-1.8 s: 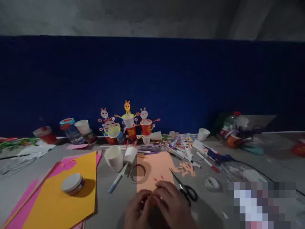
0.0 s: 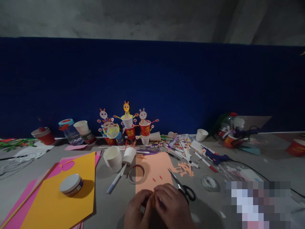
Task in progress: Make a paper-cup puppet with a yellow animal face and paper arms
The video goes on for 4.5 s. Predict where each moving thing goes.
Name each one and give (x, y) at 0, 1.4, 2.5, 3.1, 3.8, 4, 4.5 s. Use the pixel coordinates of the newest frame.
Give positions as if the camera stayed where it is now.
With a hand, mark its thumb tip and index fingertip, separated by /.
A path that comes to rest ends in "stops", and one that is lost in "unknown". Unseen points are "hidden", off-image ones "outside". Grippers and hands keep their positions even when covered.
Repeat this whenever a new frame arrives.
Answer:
yellow paper animal face: (153, 200) (146, 193) (149, 202) (149, 195) (154, 189) (153, 195) (154, 199)
left hand: (154, 196)/(157, 199) (144, 189)/(144, 193) (146, 195)/(149, 198) (145, 190)/(147, 194) (149, 195)/(153, 190) (151, 193)/(150, 191) (152, 195)/(150, 199)
right hand: (160, 194)/(153, 198) (167, 176)/(163, 179) (166, 179)/(163, 179) (165, 180)/(162, 178) (156, 191)/(154, 193) (155, 193)/(156, 198) (166, 179)/(163, 180)

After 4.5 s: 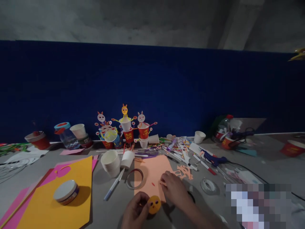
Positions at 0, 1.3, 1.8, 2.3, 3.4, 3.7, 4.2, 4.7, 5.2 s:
yellow paper animal face: (154, 204) (158, 206) (158, 206) (158, 205) (153, 210) (154, 210) (158, 209) stops
small peach and red paper ear: hidden (159, 193) (159, 192) (160, 191) (155, 198) (156, 198) hidden hidden hidden
small peach and red paper ear: (153, 184) (153, 184) (153, 184) (153, 184) (153, 186) (153, 183) (156, 195) (154, 197) (154, 197)
left hand: (151, 200)/(149, 204) (156, 200)/(153, 205) (155, 199)/(153, 204) (155, 201)/(153, 204) (150, 205)/(149, 209) (150, 205)/(149, 208) (154, 204)/(154, 207) stops
right hand: (166, 183)/(162, 185) (159, 192)/(161, 191) (161, 193)/(161, 192) (159, 195)/(161, 191) (158, 188)/(152, 187) (156, 185)/(153, 182) (157, 194)/(154, 191) (157, 196)/(153, 195) (156, 196)/(153, 195)

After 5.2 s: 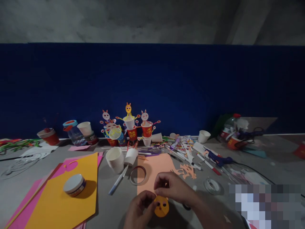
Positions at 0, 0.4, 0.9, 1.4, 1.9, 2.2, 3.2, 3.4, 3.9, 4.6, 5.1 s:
yellow paper animal face: (161, 206) (160, 206) (161, 206) (160, 204) (161, 204) (161, 204) (161, 207) (163, 212) (164, 209) stops
small peach and red paper ear: hidden hidden (163, 192) (162, 190) (163, 191) (162, 190) (167, 200) stops
small peach and red paper ear: (156, 193) (156, 192) (156, 192) (156, 191) (156, 191) (155, 191) (159, 194) (161, 191) (160, 189) (159, 188) (160, 196)
left hand: (158, 201)/(156, 202) (156, 199)/(156, 202) (157, 200)/(156, 202) (156, 199)/(156, 202) (156, 200)/(156, 202) (157, 199)/(157, 201) (157, 200)/(157, 207) (159, 205)/(158, 211) (158, 204)/(158, 210) (156, 204)/(156, 211) (158, 202)/(158, 207)
right hand: (158, 193)/(155, 192) (160, 196)/(155, 188) (160, 200)/(153, 189) (160, 203)/(156, 191) (161, 200)/(156, 190) (160, 200)/(156, 189) (159, 193)/(160, 193) (158, 187)/(161, 187) (160, 190)/(159, 182) (160, 190)/(162, 189) (157, 194)/(161, 193)

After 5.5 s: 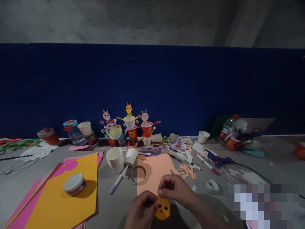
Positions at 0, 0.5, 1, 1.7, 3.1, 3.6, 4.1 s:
small peach and red paper ear: (169, 200) (169, 201) hidden hidden (165, 195) stops
left hand: (158, 202)/(158, 206) (161, 206)/(154, 191) (161, 205)/(155, 189) (161, 206)/(154, 189) (157, 201)/(157, 203) stops
right hand: (160, 194)/(161, 193) (161, 192)/(161, 191) (161, 196)/(160, 196) (160, 197)/(159, 196) (158, 204)/(162, 203) (158, 201)/(161, 199) (160, 201)/(160, 180)

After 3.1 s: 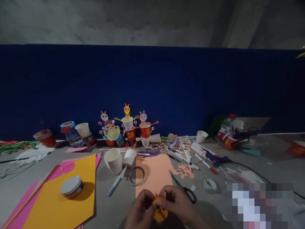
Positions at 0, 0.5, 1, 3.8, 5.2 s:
yellow paper animal face: (160, 209) (160, 207) (158, 206) (158, 208) (157, 195)
small peach and red paper ear: (164, 196) (165, 194) (162, 194) (163, 195) (160, 183)
small peach and red paper ear: (157, 196) (158, 194) (155, 194) (154, 193) (153, 184)
black-handled scissors: (183, 190) (183, 190) (183, 190) (171, 205) (179, 203)
left hand: (156, 202)/(155, 204) (157, 200)/(156, 201) (157, 198)/(156, 202) (156, 198)/(153, 201) (152, 198)/(148, 203)
right hand: (156, 205)/(160, 204) (157, 202)/(160, 200) (159, 202)/(159, 181) (170, 210)/(179, 218) (160, 189)/(165, 192)

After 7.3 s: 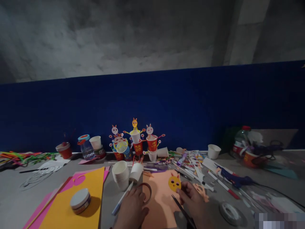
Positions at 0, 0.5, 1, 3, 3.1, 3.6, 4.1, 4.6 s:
yellow paper animal face: (174, 184) (171, 187) (168, 191) hidden hidden hidden hidden (169, 209)
small peach and red paper ear: (178, 176) (175, 180) (171, 182) hidden hidden hidden hidden hidden
small peach and red paper ear: (173, 174) (169, 178) (165, 182) hidden hidden hidden hidden hidden
white paper cup with red paper arms: (136, 172) (136, 172) (136, 172) outside outside outside outside outside
thin tape ring: (144, 193) (144, 193) (144, 193) (144, 193) (144, 193) (144, 193) (144, 195) (155, 183)
left hand: (143, 206)/(147, 200) (146, 208)/(149, 208) (162, 190)/(162, 193) unknown
right hand: (175, 188)/(179, 190) (172, 190)/(178, 194) (170, 191)/(175, 197) (163, 206)/(167, 210) (162, 207)/(168, 211) (163, 206)/(170, 211) (161, 205)/(167, 209) (164, 192)/(162, 187)

